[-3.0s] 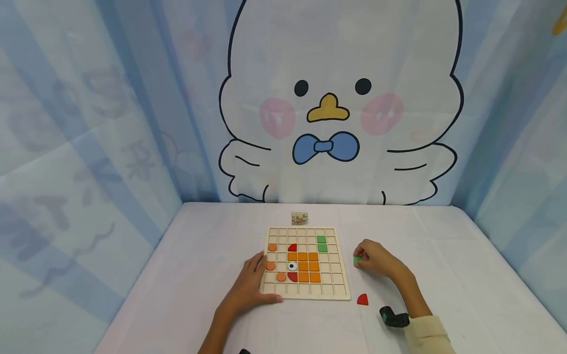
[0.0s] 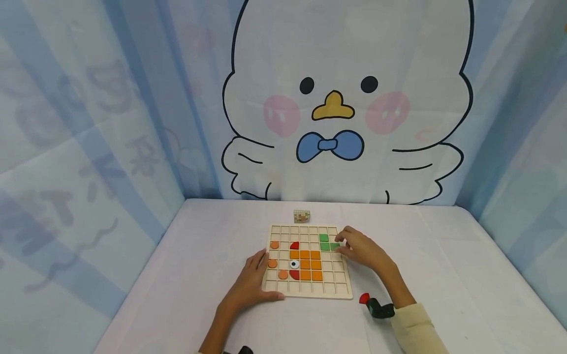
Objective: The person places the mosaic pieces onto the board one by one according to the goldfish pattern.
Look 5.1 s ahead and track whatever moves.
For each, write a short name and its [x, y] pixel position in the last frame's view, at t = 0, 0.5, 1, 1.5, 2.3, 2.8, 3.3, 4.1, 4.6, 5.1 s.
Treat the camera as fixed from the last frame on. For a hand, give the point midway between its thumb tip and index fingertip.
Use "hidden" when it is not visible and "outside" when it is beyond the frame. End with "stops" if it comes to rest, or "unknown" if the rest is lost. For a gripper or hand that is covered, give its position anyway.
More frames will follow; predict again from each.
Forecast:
red quarter-circle mosaic tile: [364, 298] [364, 298] [363, 299] [363, 288] [364, 281] [361, 279] [365, 278] [347, 273] [331, 273] [328, 273]
right hand: [337, 246] [351, 264] [364, 292] [365, 288] [363, 281] [360, 280] [361, 280] [344, 275] [328, 275] [325, 275]

